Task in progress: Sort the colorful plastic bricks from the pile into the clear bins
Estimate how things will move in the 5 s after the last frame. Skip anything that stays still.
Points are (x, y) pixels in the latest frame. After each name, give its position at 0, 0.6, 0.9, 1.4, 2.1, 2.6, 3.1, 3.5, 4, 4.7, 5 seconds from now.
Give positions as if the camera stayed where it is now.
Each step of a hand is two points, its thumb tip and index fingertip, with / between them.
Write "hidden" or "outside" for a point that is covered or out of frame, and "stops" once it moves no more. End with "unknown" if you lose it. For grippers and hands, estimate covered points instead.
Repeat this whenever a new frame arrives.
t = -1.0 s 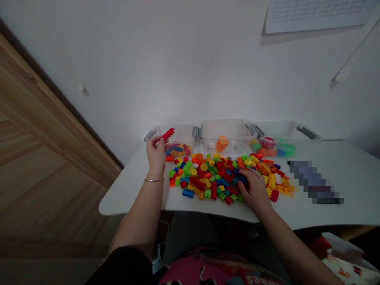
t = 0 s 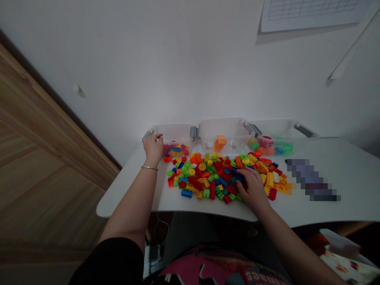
orange toy chassis brick: (196, 159) (196, 159) (196, 159) (196, 160) (196, 160) (197, 153) (162, 133) (148, 134) (156, 138) hidden hidden
left hand: (161, 138)/(163, 136) (167, 144)/(170, 139) (188, 155)/(193, 150) (195, 162)/(203, 159) (197, 162)/(201, 159) (194, 154)/(195, 150) (158, 132)/(155, 134) (144, 133)/(134, 128) (156, 140)/(156, 134) (157, 139)/(160, 138) (167, 152)/(170, 147)

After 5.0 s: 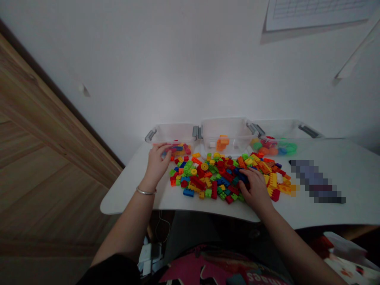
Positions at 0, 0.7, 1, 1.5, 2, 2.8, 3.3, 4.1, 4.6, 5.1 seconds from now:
red toy chassis brick: (198, 183) (198, 183) (199, 181) (198, 180) (198, 180) (195, 180) (197, 180) (175, 161) (155, 129) (169, 138)
left hand: (170, 151)/(173, 147) (196, 188)/(199, 179) (195, 185)/(198, 175) (191, 184)/(195, 174) (193, 183)/(196, 175) (187, 181)/(191, 173) (191, 181)/(193, 175) (173, 167)/(169, 162) (154, 138)/(150, 135) (163, 137)/(164, 135)

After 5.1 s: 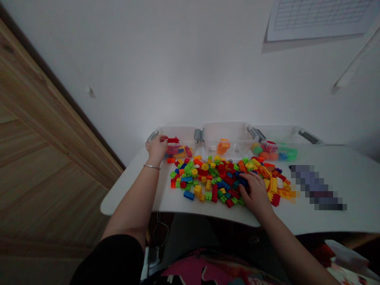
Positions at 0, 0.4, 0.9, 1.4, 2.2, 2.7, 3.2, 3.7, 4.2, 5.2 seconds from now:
red toy chassis brick: (172, 140) (173, 149) (173, 149) (173, 149) (173, 149) (173, 149) (173, 149) hidden hidden hidden
green brick with yellow wheel: hidden hidden hidden (183, 173) hidden hidden (186, 169) (169, 149) (168, 131) (180, 150)
left hand: (166, 139)/(167, 137) (166, 140)/(168, 136) (165, 149)/(165, 141) (183, 177)/(185, 170) (187, 177)/(193, 166) (186, 173)/(191, 168) (185, 173)/(191, 169) (167, 152)/(165, 151) (168, 136)/(164, 132) (176, 142)/(180, 140)

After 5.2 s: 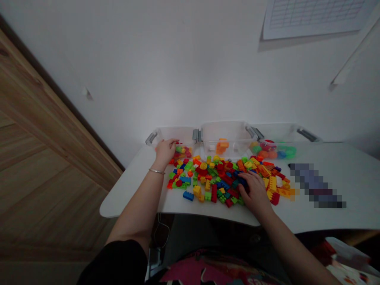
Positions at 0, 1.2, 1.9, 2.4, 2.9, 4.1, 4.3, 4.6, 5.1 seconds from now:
yellow wheeled brick: (203, 166) (203, 166) (203, 166) (204, 166) (204, 166) (181, 140) (182, 142) (186, 153) (186, 153)
left hand: (174, 143)/(179, 141) (205, 193)/(206, 179) (197, 180)/(199, 167) (207, 171)/(208, 161) (206, 169)/(205, 161) (184, 141)/(183, 137) (184, 141)/(184, 140) (185, 140)/(186, 139) (210, 171)/(211, 160)

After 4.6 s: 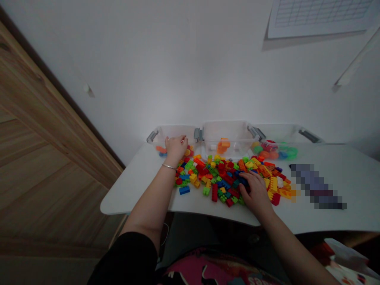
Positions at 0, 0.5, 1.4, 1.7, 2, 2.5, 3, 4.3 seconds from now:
dark blue toy chassis brick: (242, 180) (242, 180) (239, 175) (240, 176) (240, 176) (235, 169) (224, 184) (158, 127)
left hand: (186, 139)/(187, 138) (211, 170)/(213, 159) (213, 188)/(215, 179) (212, 188)/(214, 179) (212, 188)/(214, 179) (212, 188)/(213, 177) (216, 187)/(219, 181) (164, 131)/(157, 126)
right hand: (240, 184)/(239, 175) (240, 184)/(239, 175) (237, 180)/(238, 171) (237, 179)/(241, 171) (237, 177)/(239, 173) (235, 174)/(236, 170) (222, 187)/(222, 180) (238, 185)/(235, 177)

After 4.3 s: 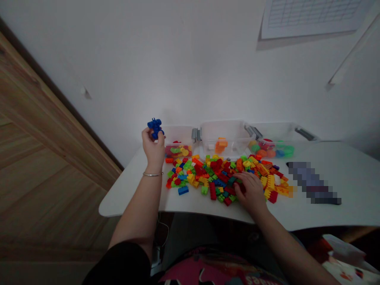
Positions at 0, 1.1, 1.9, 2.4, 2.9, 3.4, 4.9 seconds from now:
dark blue toy chassis brick: (156, 128) (173, 146) stops
red toy chassis brick: (216, 165) (216, 165) (216, 165) (216, 165) (216, 165) (218, 164) (174, 134)
left hand: (161, 132)/(154, 127) (172, 140)/(172, 137) (198, 177)/(199, 168) (193, 175)/(196, 165) (211, 170)/(217, 162) (216, 168)/(219, 166) (171, 139)/(167, 136)

